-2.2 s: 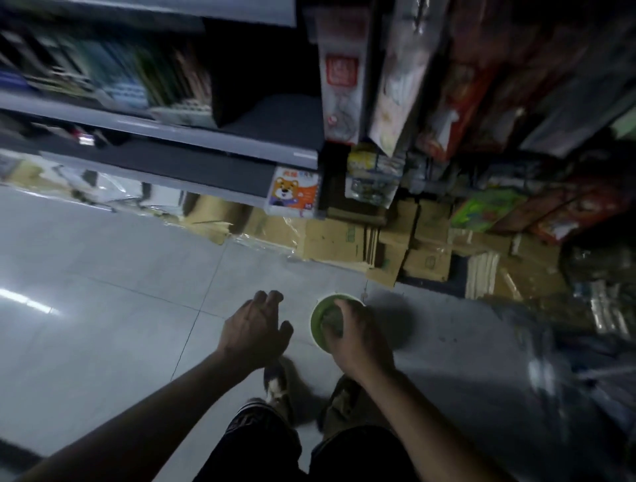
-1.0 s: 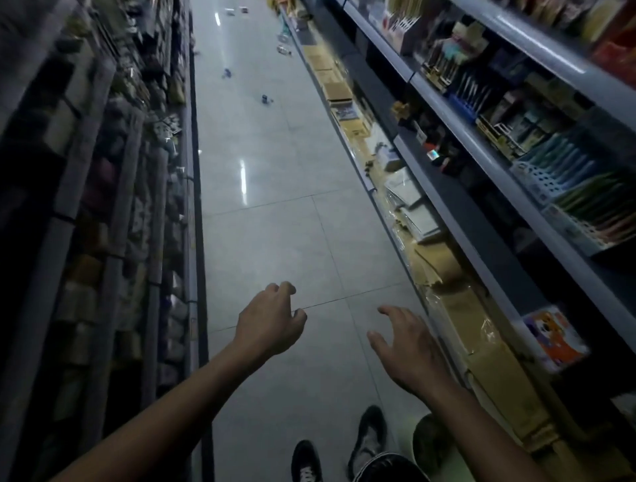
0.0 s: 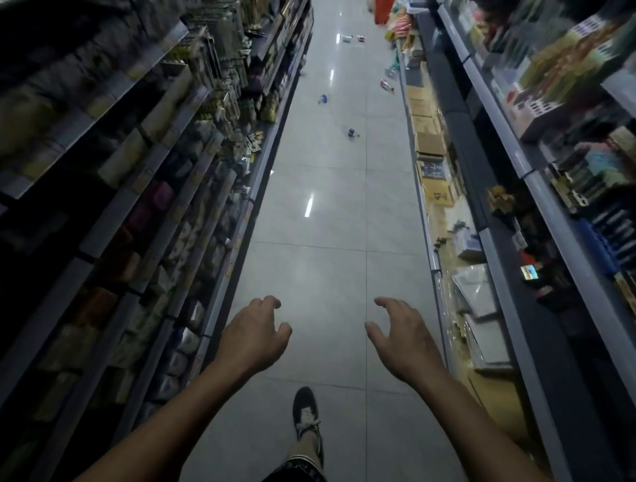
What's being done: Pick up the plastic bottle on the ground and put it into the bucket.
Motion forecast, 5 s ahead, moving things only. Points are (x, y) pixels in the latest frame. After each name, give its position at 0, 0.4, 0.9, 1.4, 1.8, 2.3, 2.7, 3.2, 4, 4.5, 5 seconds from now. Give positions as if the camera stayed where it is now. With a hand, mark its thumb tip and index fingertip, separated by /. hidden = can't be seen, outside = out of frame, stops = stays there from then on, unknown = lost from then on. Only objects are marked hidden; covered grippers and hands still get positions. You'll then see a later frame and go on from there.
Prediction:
left hand: (287, 316)/(279, 296) (290, 213)/(285, 202) (354, 153)/(349, 147) (357, 116)/(350, 114) (338, 83)/(333, 83) (345, 49)/(342, 49) (352, 29)/(349, 30) (331, 19)/(328, 20) outside outside outside
right hand: (369, 318)/(377, 295) (358, 237)/(367, 225) (413, 177)/(419, 172) (409, 115)/(411, 112) (382, 88)/(383, 85) (387, 62)/(390, 61) (389, 44)/(392, 44) (365, 21)/(366, 22) (356, 15)/(359, 17) (364, 2)/(367, 4) (362, 6)/(364, 9)

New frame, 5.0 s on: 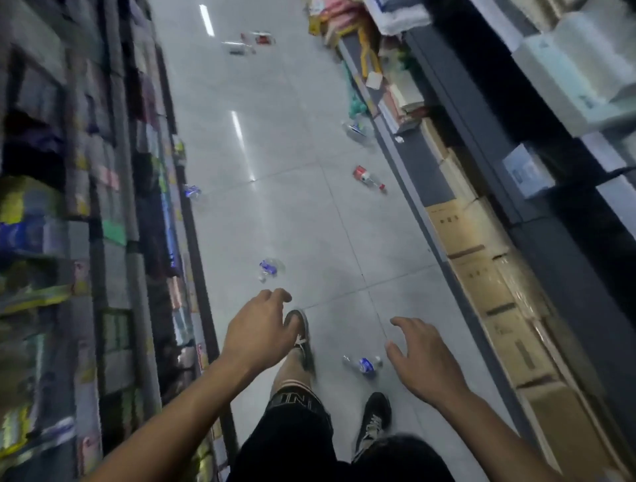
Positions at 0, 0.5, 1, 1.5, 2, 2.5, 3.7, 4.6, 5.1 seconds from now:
crushed clear bottle with blue label and white cap: (365, 366) (365, 366) (365, 366) (365, 366) (352, 345) (324, 298) (322, 283) (426, 303) outside
crumpled clear bottle with blue label: (268, 267) (268, 267) (268, 267) (268, 267) (268, 267) (268, 267) (292, 275) (379, 248) (487, 349)
left hand: (295, 307)/(289, 291) (331, 288)/(335, 278) (365, 337)/(362, 330) (344, 341)/(342, 337) (319, 315)/(316, 312) (288, 276)/(284, 271) (294, 278)/(290, 260) (379, 264)/(387, 222) (465, 376)/(523, 331)
right hand: (390, 338)/(392, 316) (372, 350)/(382, 339) (359, 372)/(363, 373) (357, 355)/(352, 363) (344, 345)/(343, 345) (321, 298)/(321, 303) (312, 284)/(319, 283) (403, 309)/(431, 314) outside

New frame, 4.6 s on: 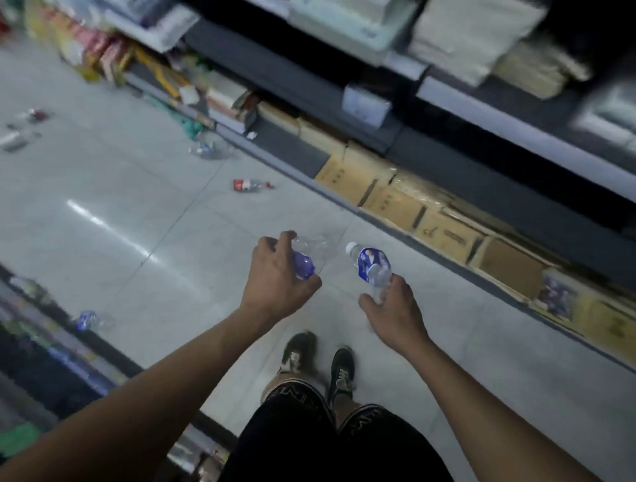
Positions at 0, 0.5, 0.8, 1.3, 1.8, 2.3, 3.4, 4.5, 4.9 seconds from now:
crushed clear bottle with blue label and white cap: (373, 268) (530, 392) outside outside outside outside outside hidden hidden
crumpled clear bottle with blue label: (305, 258) (448, 289) (600, 412) outside outside outside outside outside outside
left hand: (316, 275)/(295, 233) (443, 321)/(456, 254) (576, 438)/(623, 375) outside outside outside outside outside outside
right hand: (361, 294)/(383, 278) (492, 414)/(509, 418) outside outside outside outside outside outside outside

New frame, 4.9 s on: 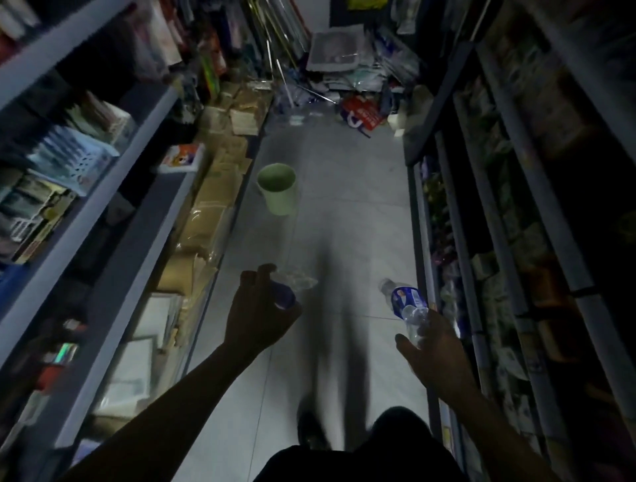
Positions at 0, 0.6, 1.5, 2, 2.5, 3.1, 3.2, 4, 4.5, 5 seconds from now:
crushed clear bottle with blue label and white cap: (407, 305) (422, 201) (353, 102) (340, 81) (306, 82) (288, 149) (285, 159) (279, 168) (279, 168) hidden
crumpled clear bottle with blue label: (288, 289) (324, 191) (280, 119) (272, 92) (256, 101) (274, 166) (275, 174) (276, 185) (276, 185) hidden
left hand: (300, 310)/(277, 271) (345, 185)/(327, 156) (293, 97)/(274, 82) (284, 64)/(267, 55) (267, 70)/(247, 66) (274, 139)/(271, 145) (274, 148)/(275, 154) (272, 142)/(266, 148) (268, 100)/(256, 106) (284, 95)/(275, 108)
right hand: (396, 337)/(414, 316) (414, 215)/(432, 201) (347, 102)/(359, 96) (333, 77)/(345, 73) (306, 70)/(305, 74) (285, 139)/(294, 144) (282, 148)/(292, 157) (277, 134)/(283, 140) (276, 90)/(277, 94) (286, 87)/(276, 93)

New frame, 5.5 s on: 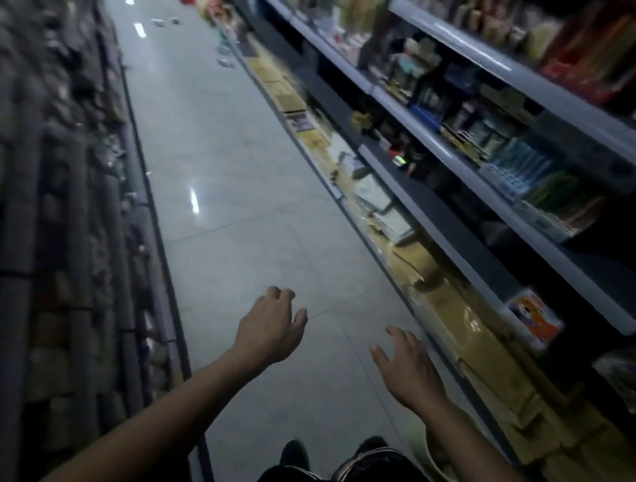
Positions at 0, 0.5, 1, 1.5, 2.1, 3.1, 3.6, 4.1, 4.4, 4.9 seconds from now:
left hand: (302, 304)/(291, 291) (237, 274)/(224, 266) (246, 211)/(230, 210) (179, 163)/(168, 167) (185, 102)/(179, 108) (172, 50)/(164, 52) (164, 15)/(160, 17) outside outside outside
right hand: (374, 340)/(387, 322) (325, 278)/(332, 263) (324, 210)/(327, 202) (247, 156)/(250, 150) (248, 110)/(254, 109) (219, 43)/(222, 46) (210, 21)/(216, 25) (222, 2)/(227, 6) outside outside

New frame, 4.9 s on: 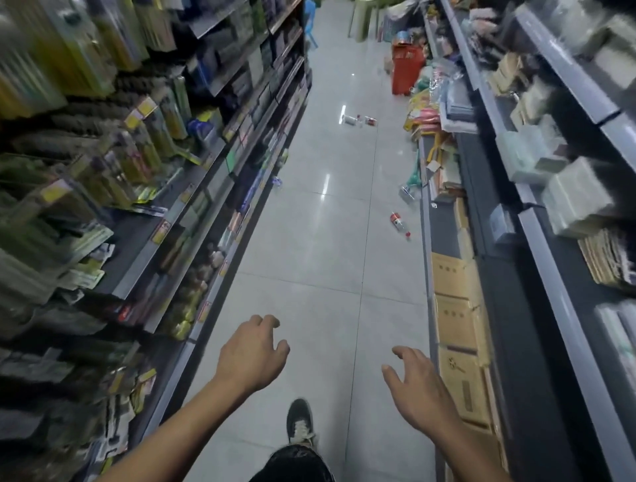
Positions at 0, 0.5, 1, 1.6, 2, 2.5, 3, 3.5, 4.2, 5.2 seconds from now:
clear bottle with red label and red cap: (399, 225) (399, 225) (399, 225) (399, 225) (399, 225) (399, 225) (399, 225) (399, 225) (399, 225) (391, 214)
left hand: (283, 335)/(277, 317) (331, 220)/(328, 213) (372, 164)/(366, 161) (331, 114)/(325, 115) (349, 88)/(347, 89) (405, 75)/(405, 76) (425, 71)/(425, 73) (419, 85)/(419, 89) (392, 169)/(392, 169) (401, 189)/(414, 181)
right hand: (388, 359)/(395, 343) (407, 271)/(415, 267) (432, 189)/(436, 189) (387, 129)/(390, 131) (398, 113)/(403, 116) (432, 107)/(437, 112) (435, 101)/(440, 108) (411, 111)/(414, 118) (391, 187)/(395, 192) (388, 205)/(400, 208)

